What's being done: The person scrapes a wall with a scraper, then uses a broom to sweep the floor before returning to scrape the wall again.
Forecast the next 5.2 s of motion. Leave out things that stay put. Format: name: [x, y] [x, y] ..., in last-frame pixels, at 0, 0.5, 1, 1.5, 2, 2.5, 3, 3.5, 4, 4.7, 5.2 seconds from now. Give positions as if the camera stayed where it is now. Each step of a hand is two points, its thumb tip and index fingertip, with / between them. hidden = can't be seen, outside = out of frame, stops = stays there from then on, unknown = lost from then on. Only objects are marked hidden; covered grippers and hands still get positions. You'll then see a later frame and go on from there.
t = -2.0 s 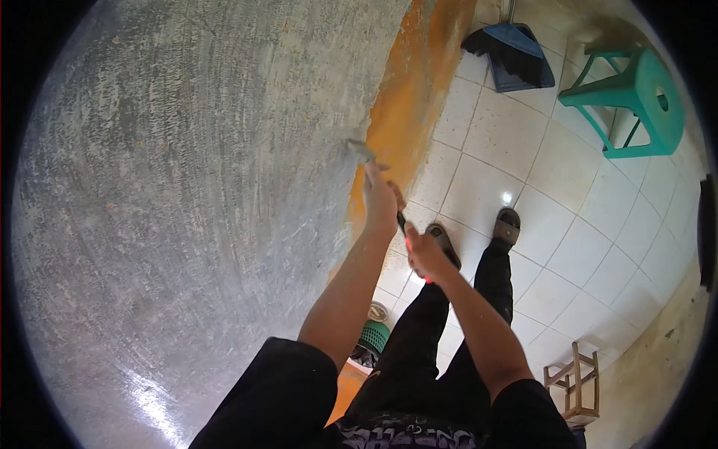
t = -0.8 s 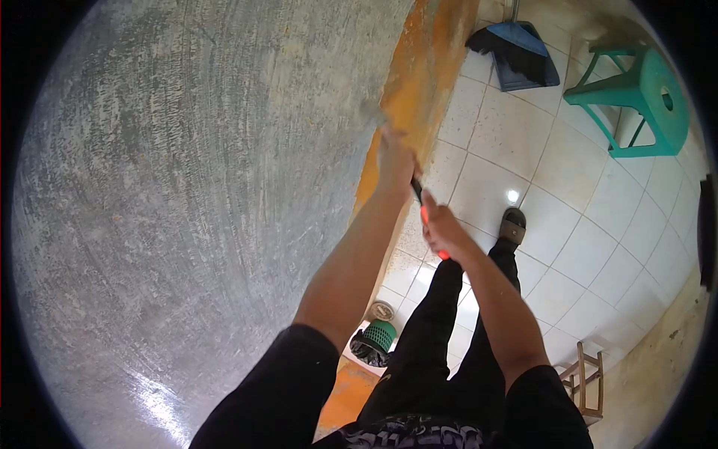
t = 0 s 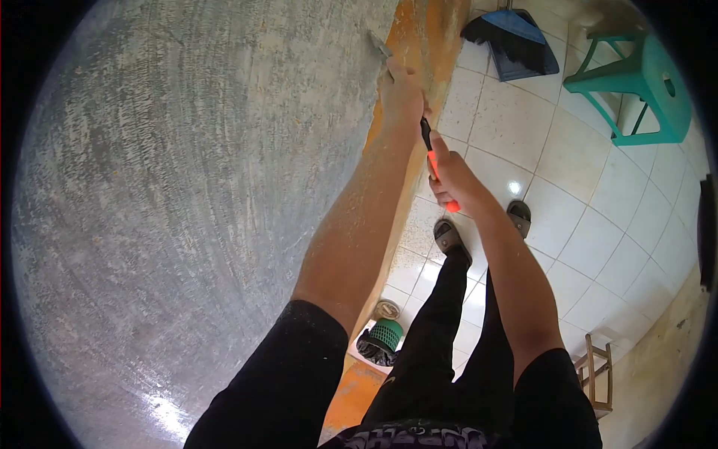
scraper with orange and black handle: [423, 121] [406, 253] [488, 329] [665, 365] hidden hidden hidden hidden hidden hidden hidden
left hand: [390, 62]/[410, 77] [369, 212]/[393, 214] [462, 282]/[496, 277] unknown
right hand: [433, 139]/[437, 174] [424, 262]/[433, 297] [501, 348]/[495, 366] [604, 398]/[612, 379] unknown

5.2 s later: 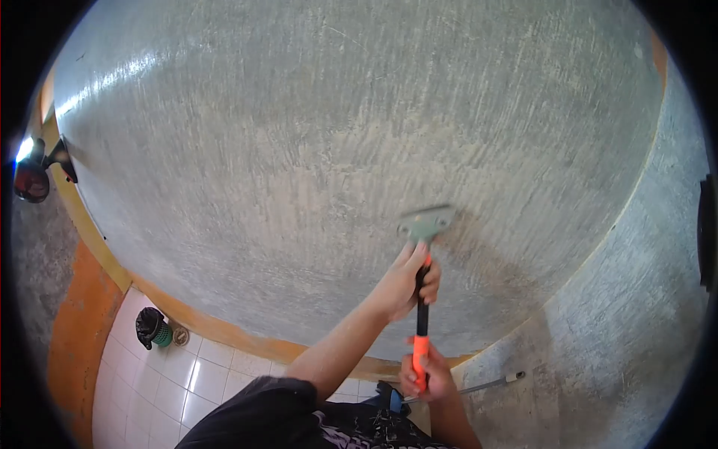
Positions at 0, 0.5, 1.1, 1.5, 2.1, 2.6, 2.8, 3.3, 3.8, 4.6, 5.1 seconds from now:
scraper with orange and black handle: [423, 301] [371, 272] [331, 275] [311, 266] [301, 264] [257, 209] [255, 218] [248, 207] [286, 284] [250, 190] [186, 155]
left hand: [422, 242]/[435, 247] [364, 214]/[380, 216] [331, 220]/[346, 222] [307, 208]/[327, 219] [291, 201]/[317, 205] [247, 149]/[274, 144] [249, 154]/[276, 151] [245, 145]/[272, 142] [271, 228]/[302, 241] [233, 116]/[273, 127] [198, 79]/[223, 95]
right hand: [426, 355]/[406, 340] [388, 341]/[362, 320] [337, 340]/[318, 324] [318, 333]/[300, 315] [316, 329]/[301, 316] [265, 285]/[257, 274] [262, 289]/[250, 278] [251, 280]/[240, 272] [309, 336]/[286, 334] [267, 263]/[270, 242] [170, 228]/[188, 205]

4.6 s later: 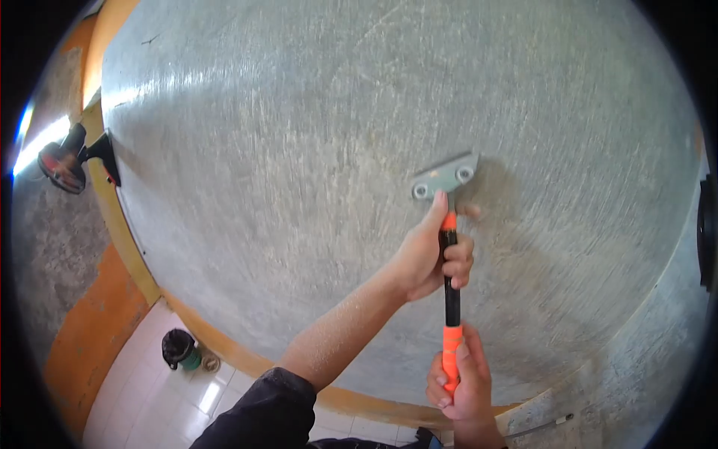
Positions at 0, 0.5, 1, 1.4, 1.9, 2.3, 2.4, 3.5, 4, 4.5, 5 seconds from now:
scraper with orange and black handle: [451, 275] [403, 232] [387, 174] [385, 171] [388, 154] [378, 84] [373, 87] [388, 73] [380, 77] [384, 74] [387, 81]
left hand: [437, 191]/[479, 215] [415, 136]/[448, 169] [398, 78]/[438, 106] [397, 80]/[430, 102] [406, 66]/[437, 87] [396, 12]/[424, 26] [395, 11]/[422, 24] [404, 0]/[432, 16] [403, 1]/[425, 17] [411, 1]/[434, 19] [408, 3]/[435, 21]
right hand: [464, 345]/[452, 323] [400, 325]/[400, 292] [375, 267]/[379, 232] [370, 265]/[375, 226] [368, 251]/[374, 215] [354, 160]/[348, 132] [341, 163]/[341, 136] [359, 139]/[358, 119] [357, 145]/[352, 126] [353, 137]/[341, 140] [357, 146]/[353, 131]

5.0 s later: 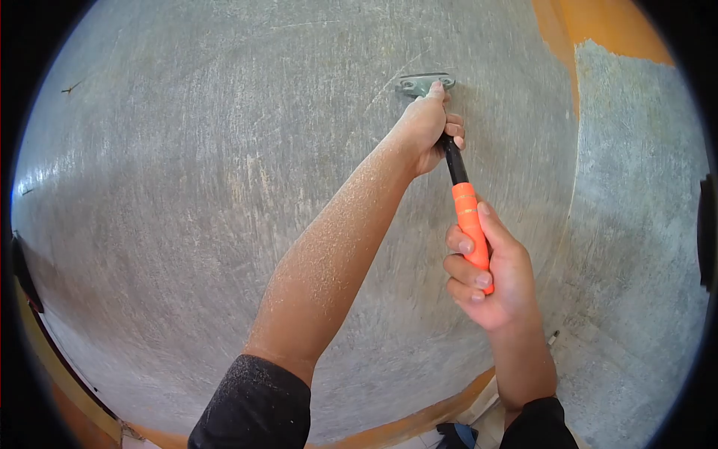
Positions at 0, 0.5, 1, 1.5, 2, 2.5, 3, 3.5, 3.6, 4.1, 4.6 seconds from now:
scraper with orange and black handle: [453, 155] [452, 152] [447, 154] [450, 148] [450, 154] [444, 187] [424, 212] [433, 222] [434, 228] [474, 157] [491, 147]
left hand: [437, 85]/[453, 101] [434, 84]/[449, 100] [433, 84]/[446, 102] [437, 77]/[444, 97] [435, 82]/[449, 98] [422, 111]/[437, 126] [404, 132]/[422, 146] [415, 144]/[432, 157] [420, 148]/[436, 162] [457, 90]/[468, 106] [465, 84]/[476, 96]
right hand: [488, 206]/[465, 195] [491, 205]/[465, 192] [483, 210]/[457, 196] [485, 201]/[458, 190] [489, 206]/[463, 192] [487, 241]/[460, 229] [466, 271]/[438, 256] [473, 277]/[446, 263] [473, 282]/[448, 269] [514, 209]/[494, 200] [533, 190]/[509, 180]

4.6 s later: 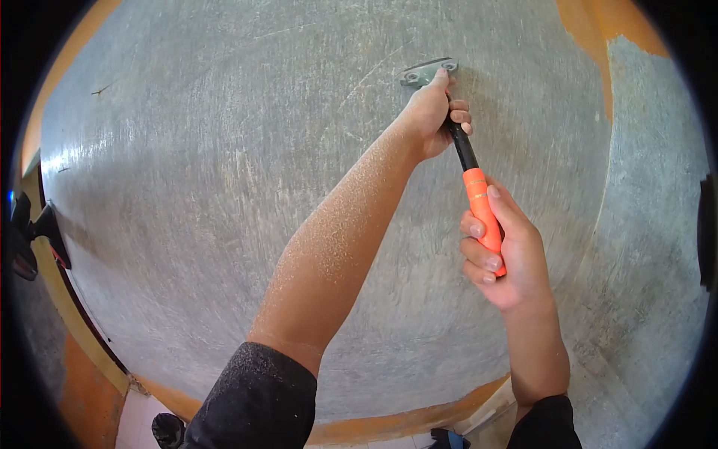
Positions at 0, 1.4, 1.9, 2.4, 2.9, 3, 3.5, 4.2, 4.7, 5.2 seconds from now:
scraper with orange and black handle: [461, 140] [426, 232] [329, 345] [264, 291] [244, 266] [244, 261] [238, 263] [235, 259] [236, 246] [236, 254]
left hand: [441, 73]/[458, 85] [392, 163]/[408, 175] [305, 294]/[331, 292] [251, 228]/[280, 232] [238, 197]/[259, 196] [238, 196]/[260, 194] [237, 198]/[251, 199] [234, 190]/[250, 193] [235, 180]/[251, 181] [233, 184]/[250, 184]
right hand: [499, 190]/[473, 177] [477, 277]/[452, 259] [362, 391]/[342, 376] [277, 354]/[281, 332] [253, 330]/[257, 307] [251, 326]/[257, 304] [242, 326]/[251, 306] [240, 323]/[247, 302] [237, 308]/[244, 287] [241, 318]/[248, 296]

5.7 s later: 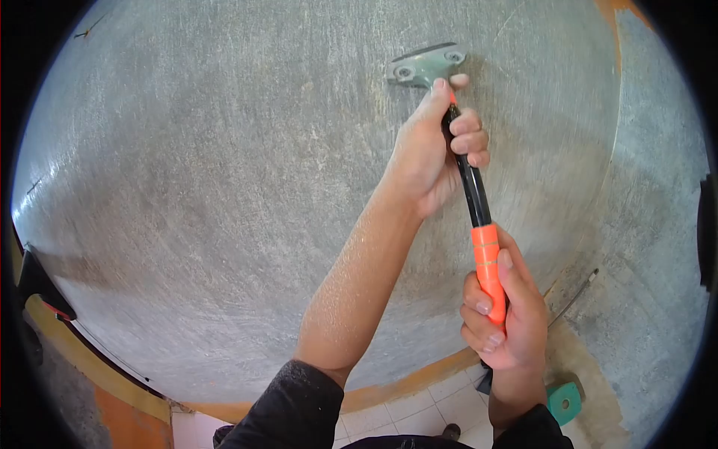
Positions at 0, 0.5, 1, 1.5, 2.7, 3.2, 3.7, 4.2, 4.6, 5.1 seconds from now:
scraper with orange and black handle: [470, 174] [476, 186] [479, 187] [457, 230] [448, 232] [451, 201] [451, 233] [462, 237] [481, 222] [483, 190]
left hand: [436, 85]/[467, 84] [445, 94]/[475, 98] [443, 99]/[470, 100] [427, 137]/[455, 134] [429, 141]/[454, 142] [422, 106]/[454, 105] [426, 143]/[454, 139] [445, 151]/[469, 150] [459, 139]/[482, 135] [459, 111]/[483, 107]
right hand: [510, 251]/[479, 225] [520, 261]/[487, 236] [522, 259]/[491, 235] [498, 296]/[469, 275] [484, 303]/[458, 276] [489, 279]/[459, 254] [486, 304]/[460, 281] [496, 299]/[470, 279] [513, 278]/[486, 260] [516, 255]/[488, 238]

